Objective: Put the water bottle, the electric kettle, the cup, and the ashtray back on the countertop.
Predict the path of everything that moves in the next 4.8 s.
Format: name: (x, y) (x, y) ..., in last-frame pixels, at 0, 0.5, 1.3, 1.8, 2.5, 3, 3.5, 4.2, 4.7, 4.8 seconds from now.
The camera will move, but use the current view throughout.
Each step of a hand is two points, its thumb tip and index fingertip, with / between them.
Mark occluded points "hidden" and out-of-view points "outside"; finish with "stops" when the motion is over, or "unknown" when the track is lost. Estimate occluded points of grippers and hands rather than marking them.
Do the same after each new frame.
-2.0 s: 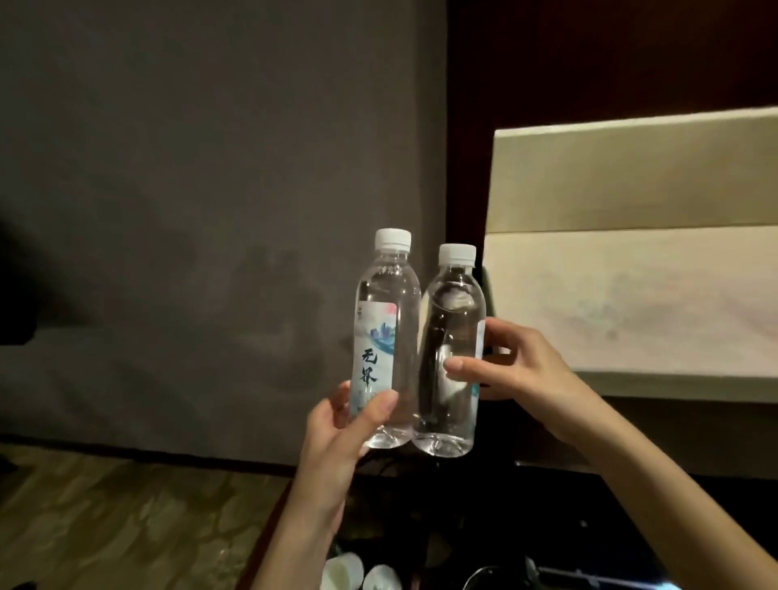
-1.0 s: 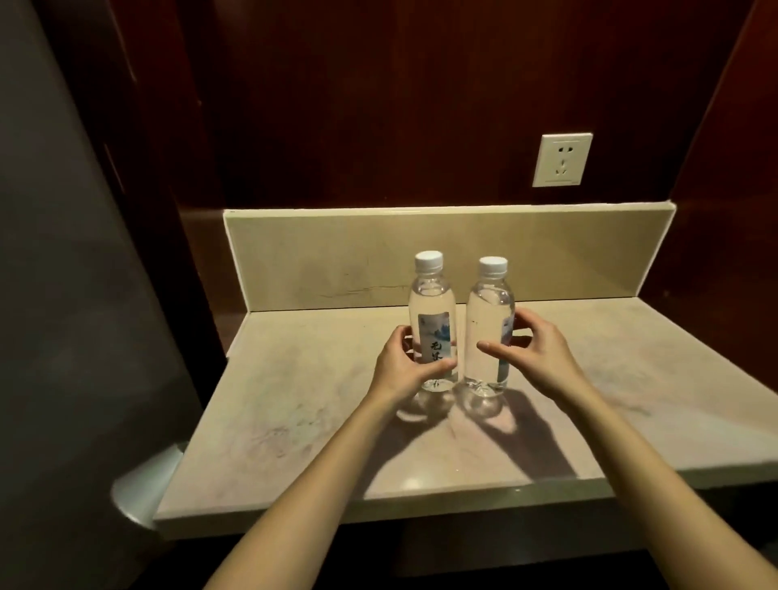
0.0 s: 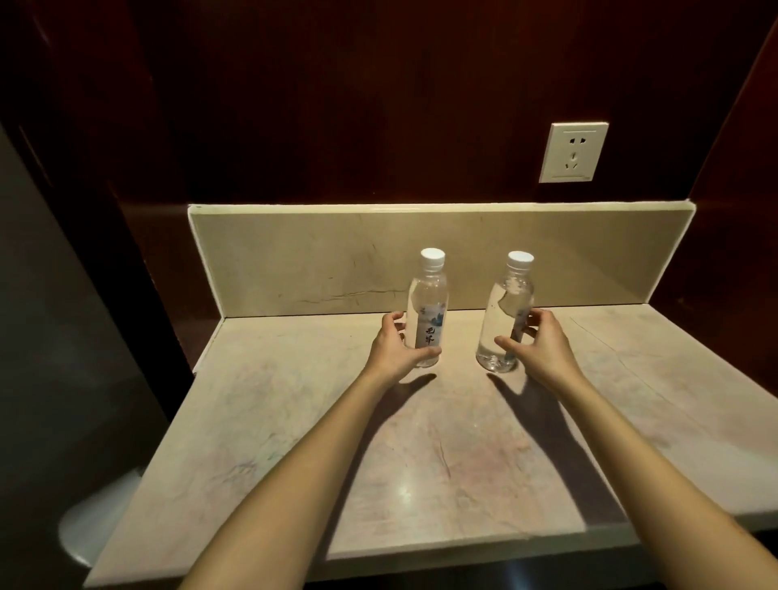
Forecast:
steel electric kettle with black handle: hidden hidden outside outside outside outside outside (343, 355) (360, 338) (360, 338)
left hand: (441, 350)/(403, 316) (258, 475)/(252, 443) outside outside outside outside outside (222, 366)/(235, 351) (279, 325)/(286, 315) (280, 325)/(287, 313)
right hand: (495, 340)/(524, 314) (322, 450)/(335, 403) outside outside outside outside outside (319, 426)/(349, 340) (355, 381)/(382, 322) (356, 382)/(383, 322)

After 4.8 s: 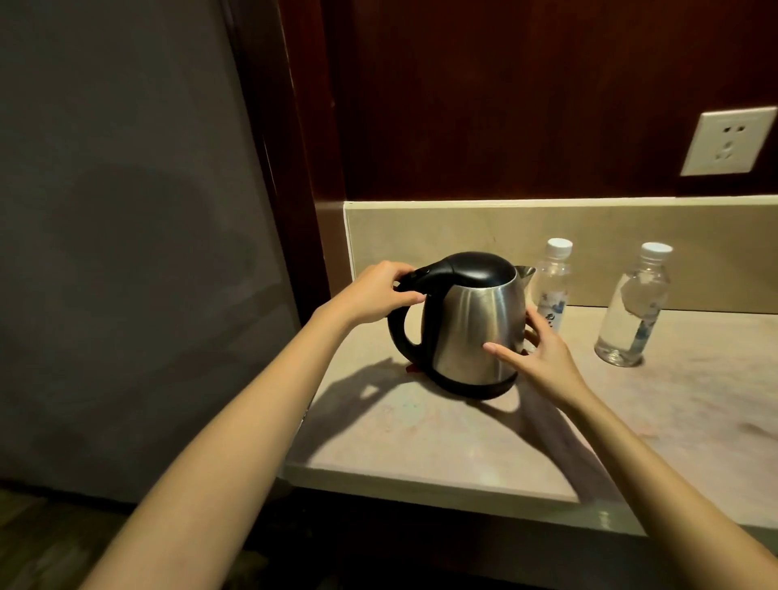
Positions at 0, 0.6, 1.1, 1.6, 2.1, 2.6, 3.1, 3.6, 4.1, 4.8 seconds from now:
steel electric kettle with black handle: (470, 325) (486, 321) stops
white ceramic cup: outside outside outside outside outside outside outside (119, 513) (146, 366) (353, 346)
white ceramic cup lid: outside outside outside outside outside outside outside (170, 537) (217, 405) (409, 404)
left hand: (424, 294)/(427, 286) (284, 390)/(290, 373) (96, 557)/(107, 535) outside outside outside outside (72, 529)/(76, 541) (73, 370)/(82, 392) (314, 339)/(319, 358)
right hand: (485, 347)/(511, 299) (372, 394)/(389, 337) (111, 568)/(136, 507) outside outside outside outside (144, 528)/(138, 513) (161, 394)/(150, 381) (390, 397)/(388, 387)

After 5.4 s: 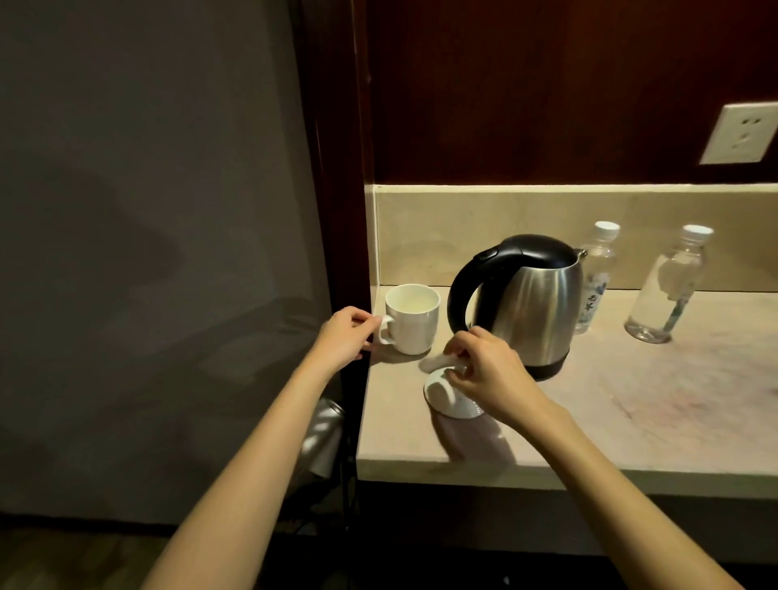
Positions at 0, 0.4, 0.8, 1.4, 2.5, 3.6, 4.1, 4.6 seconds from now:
square glass ashtray: outside outside outside outside outside (137, 565) (142, 458) (351, 403)
left hand: (380, 318)/(376, 324) (291, 388)/(288, 380) (148, 532)/(145, 517) outside outside (112, 564)/(117, 556) (113, 455)/(120, 455) (318, 396)/(309, 401)
right hand: (445, 368)/(445, 352) (323, 400)/(323, 377) (175, 529)/(180, 500) outside outside (165, 552)/(165, 574) (187, 440)/(189, 475) (387, 388)/(397, 419)

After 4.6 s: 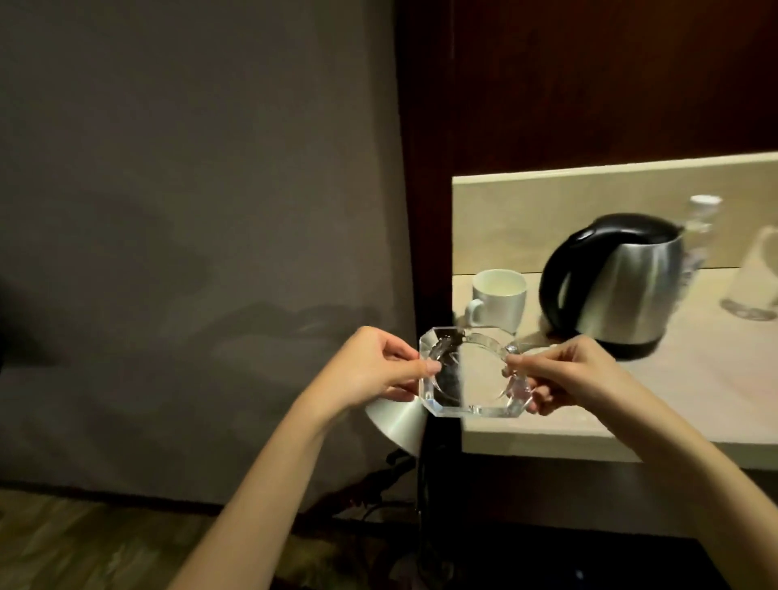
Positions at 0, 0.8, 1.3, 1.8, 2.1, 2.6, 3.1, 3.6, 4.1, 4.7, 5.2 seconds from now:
square glass ashtray: (473, 372) (722, 374) (724, 375) (719, 372) stops
square glass ashtray: outside outside outside outside outside outside outside outside outside outside (260, 563)
left hand: (439, 368)/(429, 373) (693, 376)/(663, 379) (696, 371)/(674, 379) (631, 378)/(611, 366) (487, 407)/(477, 394) (305, 501)/(296, 492) outside outside outside outside (244, 567)/(239, 571)
right hand: (502, 360)/(509, 390) (758, 367)/(760, 393) (750, 362)/(765, 382) (701, 365)/(701, 342) (560, 398)/(556, 374) (350, 476)/(350, 452) (287, 566)/(292, 542) outside outside outside (277, 552)/(282, 577)

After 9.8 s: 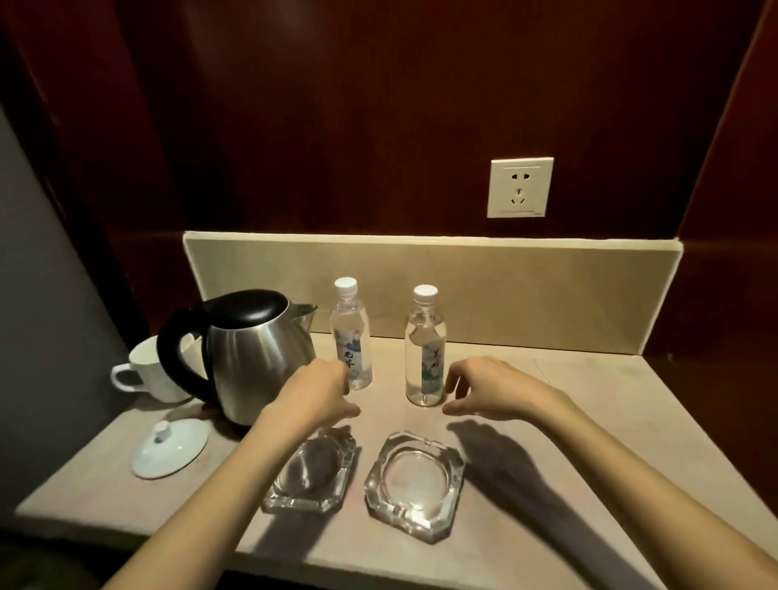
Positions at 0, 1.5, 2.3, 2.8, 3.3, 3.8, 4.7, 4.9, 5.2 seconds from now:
clear water bottle with white cap: (351, 335) (510, 334) (595, 320) (599, 318) (603, 315) (609, 315) (614, 317) stops
clear water bottle with white cap: (425, 348) (580, 350) (642, 325) (643, 321) (646, 321) (651, 321) (656, 321) (657, 318) (663, 335)
left hand: (358, 407)/(345, 389) (521, 347)/(505, 323) (602, 333)/(582, 317) (606, 327)/(573, 300) (616, 273)/(619, 258) (627, 268)/(617, 257) (640, 280)/(619, 272) (631, 281)/(602, 264) (577, 308)/(560, 294)
right hand: (443, 407)/(446, 394) (560, 337)/(600, 327) (628, 316)/(670, 303) (641, 301)/(674, 298) (658, 274)/(659, 264) (666, 271)/(663, 263) (665, 279)/(664, 263) (664, 276)/(672, 256) (617, 269)/(620, 249)

